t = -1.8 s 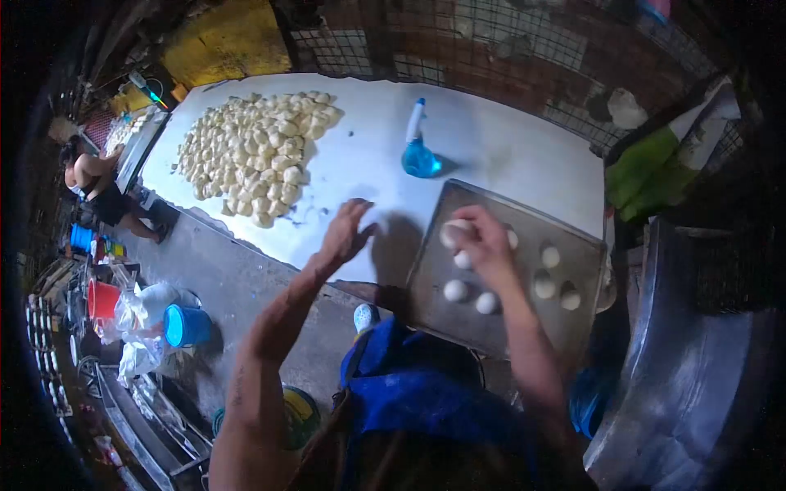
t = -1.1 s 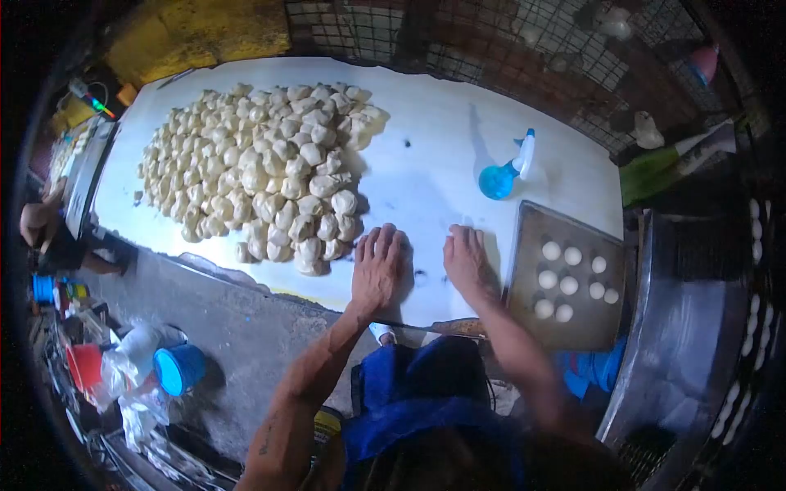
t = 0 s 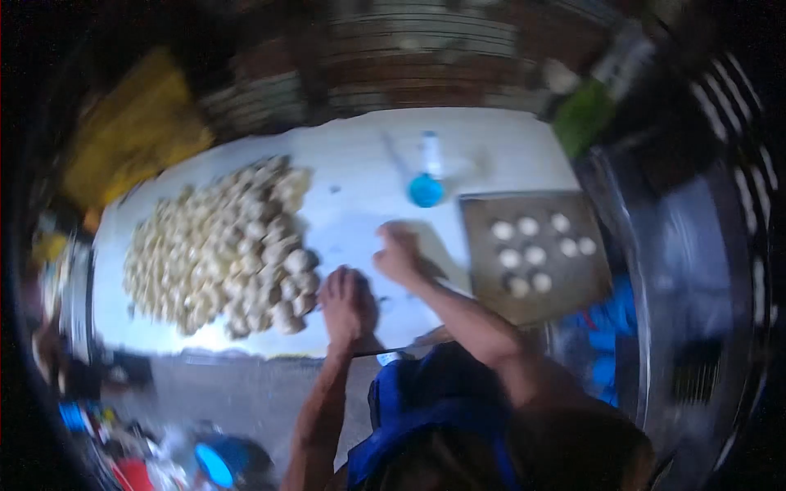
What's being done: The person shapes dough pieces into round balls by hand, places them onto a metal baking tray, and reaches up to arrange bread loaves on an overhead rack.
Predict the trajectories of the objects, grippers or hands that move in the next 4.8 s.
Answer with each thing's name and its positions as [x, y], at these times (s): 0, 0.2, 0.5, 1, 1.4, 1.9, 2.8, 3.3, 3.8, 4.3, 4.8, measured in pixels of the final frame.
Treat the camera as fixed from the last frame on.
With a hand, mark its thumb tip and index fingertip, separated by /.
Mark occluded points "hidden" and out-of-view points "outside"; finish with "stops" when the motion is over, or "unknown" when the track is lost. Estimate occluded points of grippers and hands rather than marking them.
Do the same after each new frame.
round dough ball: hidden [417, 252] [592, 211] [593, 231] stops
round dough ball: [560, 222] [560, 222] [560, 222] [572, 231] stops
round dough ball: [569, 247] [569, 247] [569, 247] [569, 247] [569, 247] [577, 257] stops
round dough ball: [587, 245] [587, 245] [587, 245] [587, 245] [587, 245] [590, 259] [604, 264] [597, 262] stops
left hand: [366, 293]/[359, 275] [374, 290]/[371, 271] [410, 270]/[406, 253] [582, 240]/[578, 222] [583, 245]/[580, 225] [582, 267]/[584, 247] [374, 252]/[365, 237] [284, 201]/[278, 201] [418, 309]/[423, 294] [376, 323]/[365, 316] [390, 303]/[381, 294]
right hand: [387, 247]/[382, 234] [426, 255]/[421, 241] [577, 229]/[577, 215] [595, 241]/[597, 221] [600, 245]/[600, 225] [594, 269]/[596, 252] [594, 279]/[600, 264] [509, 327]/[520, 301] [437, 302]/[434, 269] [425, 308]/[426, 297] [415, 282]/[412, 265]

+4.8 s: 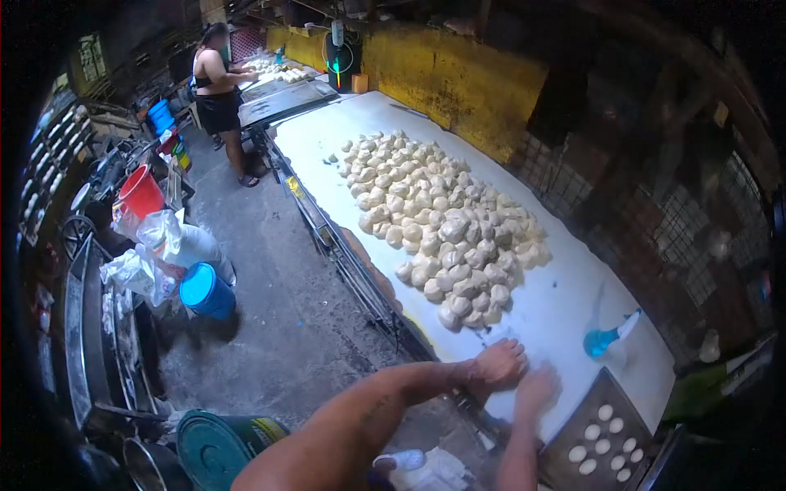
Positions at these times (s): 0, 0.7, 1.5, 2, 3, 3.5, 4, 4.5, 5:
left hand: [513, 376]/[514, 365] [504, 366]/[508, 357] [501, 374]/[501, 367] [509, 371]/[510, 363] [510, 365]/[509, 360] [514, 360]/[511, 354] [514, 361]/[514, 354] [510, 369]/[511, 360] [524, 362]/[523, 354]
right hand: [534, 380]/[543, 369] [539, 379]/[548, 364] [537, 381]/[544, 366] [539, 390]/[549, 372] [550, 380]/[557, 363] [550, 379]/[558, 364] [552, 376]/[556, 360] [547, 377]/[552, 363] [552, 374]/[560, 360]

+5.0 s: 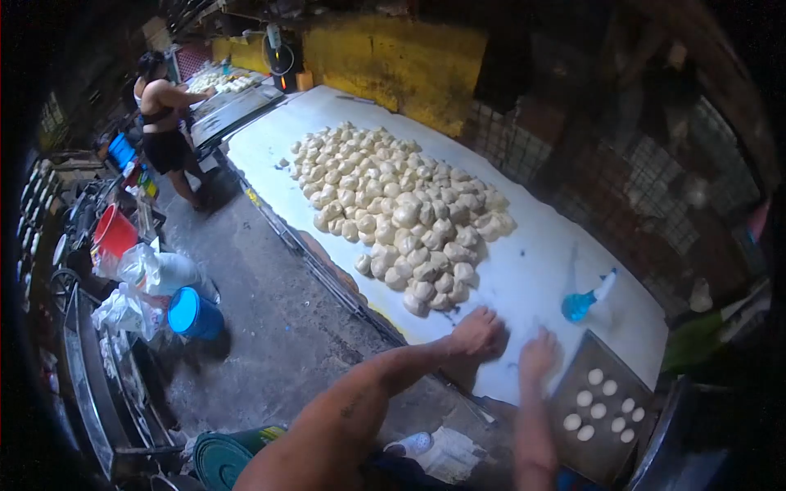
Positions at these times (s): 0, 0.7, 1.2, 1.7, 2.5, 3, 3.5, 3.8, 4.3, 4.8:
round dough ball: hidden hidden hidden hidden [633, 457] [617, 460] stops
left hand: [503, 338]/[501, 330] [511, 331]/[518, 318] [506, 326]/[513, 314] [500, 329]/[512, 318] [615, 454]/[628, 441] [605, 456]/[620, 442] [623, 438]/[634, 422] [631, 418]/[639, 405] [635, 417]/[642, 402] [622, 439]/[633, 429]
right hand: [537, 344]/[543, 329] [552, 331]/[556, 319] [550, 333]/[554, 324] [543, 330]/[548, 322] [619, 461]/[630, 452] [609, 468]/[620, 458] [630, 446]/[639, 435] [643, 427]/[652, 418] [640, 429]/[647, 421] [634, 447]/[643, 437]

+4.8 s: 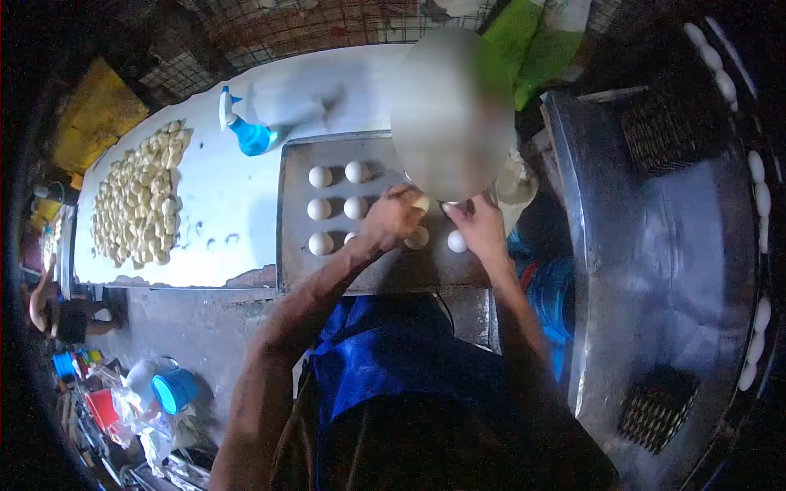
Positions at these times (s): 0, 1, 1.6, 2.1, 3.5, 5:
metal baking tray: [383, 218] [384, 217] [296, 271] [176, 346] [96, 392] hidden
left hand: [421, 215]/[425, 193] [278, 250]/[279, 256] [211, 316]/[221, 324] [153, 406]/[160, 411] [119, 439]/[115, 431] [85, 435]/[86, 435]
right hand: [459, 212]/[468, 191] [501, 221]/[500, 219] [404, 229]/[408, 240] [202, 296]/[215, 304] [58, 345]/[61, 344] [74, 377]/[76, 375]

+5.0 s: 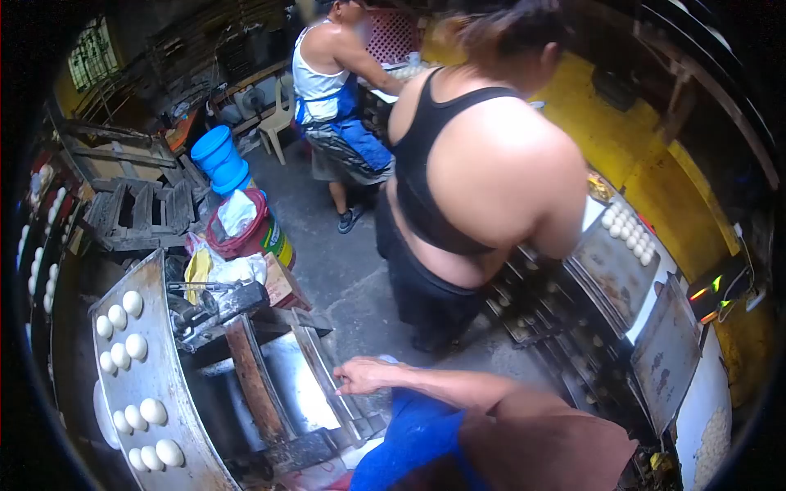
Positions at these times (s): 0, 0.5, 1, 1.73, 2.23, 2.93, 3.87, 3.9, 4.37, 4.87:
metal baking tray: [141, 387] [132, 253] [150, 166] [163, 120] [170, 102] [199, 47] hidden hidden hidden hidden

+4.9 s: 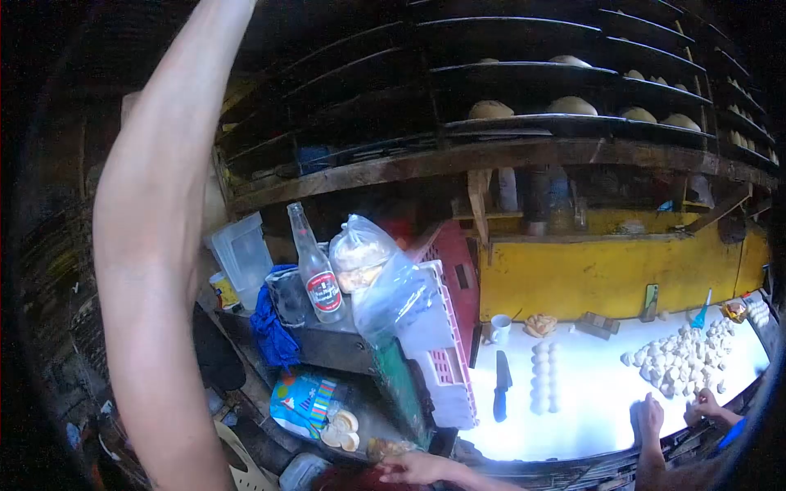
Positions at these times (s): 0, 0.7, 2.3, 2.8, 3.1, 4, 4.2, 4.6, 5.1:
right hand: [384, 476]/[386, 472] [436, 387]/[424, 390] unknown

